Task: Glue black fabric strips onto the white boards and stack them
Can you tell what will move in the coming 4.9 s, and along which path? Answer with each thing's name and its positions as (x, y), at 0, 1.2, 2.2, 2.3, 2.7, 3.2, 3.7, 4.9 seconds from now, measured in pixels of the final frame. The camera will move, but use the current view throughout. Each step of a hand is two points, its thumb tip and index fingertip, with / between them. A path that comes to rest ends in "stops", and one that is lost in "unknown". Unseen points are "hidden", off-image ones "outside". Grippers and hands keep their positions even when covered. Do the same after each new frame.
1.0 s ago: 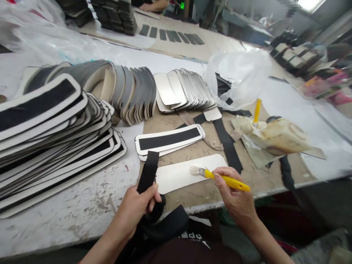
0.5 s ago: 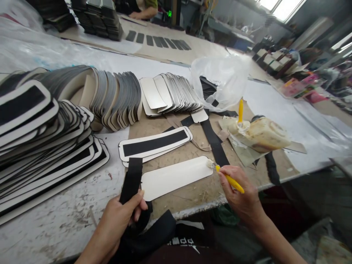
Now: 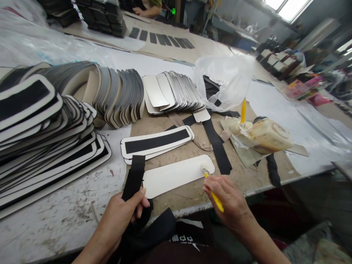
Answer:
yellow-handled glue brush: (212, 190) (195, 192) (222, 189) (253, 178) (166, 180) (153, 178) (171, 173) (204, 160)
bunch of black fabric strips: (134, 182) (120, 186) (150, 224) (129, 219) (129, 181) (131, 176) (135, 177) (139, 177)
black fabric strip: hidden hidden (222, 190) (236, 224) (183, 193) (181, 188) (179, 185) (179, 173)
left hand: (148, 186)/(147, 205) (133, 192)/(139, 202) (160, 235)/(161, 246) (145, 224)/(147, 233) (147, 187)/(142, 194) (146, 184)/(140, 195) (145, 184)/(140, 198) (151, 180)/(143, 196)
right hand: (207, 190)/(201, 189) (198, 183)/(190, 186) (226, 162)/(216, 168) (234, 164)/(230, 170) (159, 186)/(164, 190) (153, 181)/(157, 181) (168, 178)/(174, 177) (198, 161)/(203, 163)

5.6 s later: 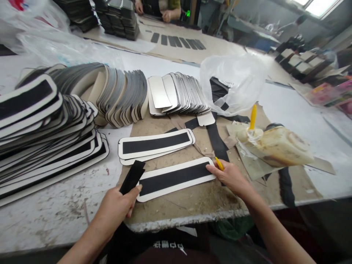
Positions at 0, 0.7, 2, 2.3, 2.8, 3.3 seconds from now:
yellow-handled glue brush: (220, 166) (226, 190) (201, 145) (200, 147) (199, 135) (190, 150)
bunch of black fabric strips: (132, 180) (94, 198) (101, 148) (98, 147) (95, 151) (115, 166)
white rounded board: (176, 179) (169, 192) (153, 145) (153, 144) (156, 144) (155, 144)
black fabric strip: (176, 179) (173, 188) (155, 146) (155, 146) (158, 145) (160, 144)
left hand: (143, 185)/(131, 206) (115, 200)/(111, 209) (117, 146)/(116, 155) (114, 145)/(115, 157) (114, 150)/(115, 156) (133, 168)/(139, 175)
right hand: (207, 165)/(213, 172) (208, 180)/(217, 189) (185, 131)/(193, 142) (187, 132)/(193, 143) (189, 134)/(194, 143) (172, 150)/(172, 156)

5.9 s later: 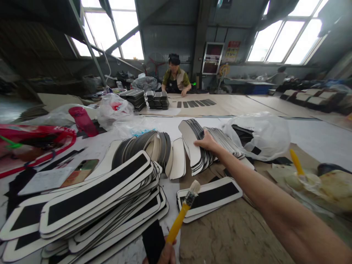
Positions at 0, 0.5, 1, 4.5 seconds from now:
yellow-handled glue brush: hidden (162, 201) (194, 203) outside
bunch of black fabric strips: hidden (136, 262) (172, 235) (179, 244)
stack of plain white boards: (197, 145) (271, 248) (260, 257) (248, 258)
white rounded board: (190, 144) (256, 248) (252, 262) (249, 263)
right hand: (195, 142)/(204, 129) (255, 234)/(223, 188) (251, 246)/(219, 217) outside

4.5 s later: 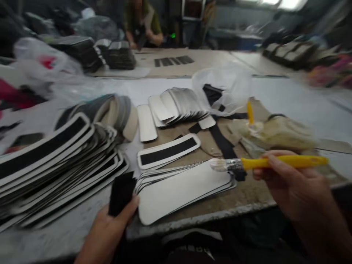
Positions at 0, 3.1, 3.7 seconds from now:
yellow-handled glue brush: (264, 163) hidden (156, 186)
bunch of black fabric strips: (122, 194) (101, 235) (113, 215)
left hand: (140, 193)/(138, 196) (125, 230)/(131, 250) (131, 213)/(132, 220)

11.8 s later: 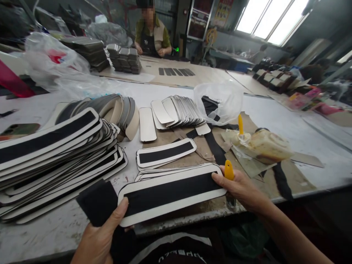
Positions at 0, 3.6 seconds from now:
small stack of black-striped boards: (167, 161) outside

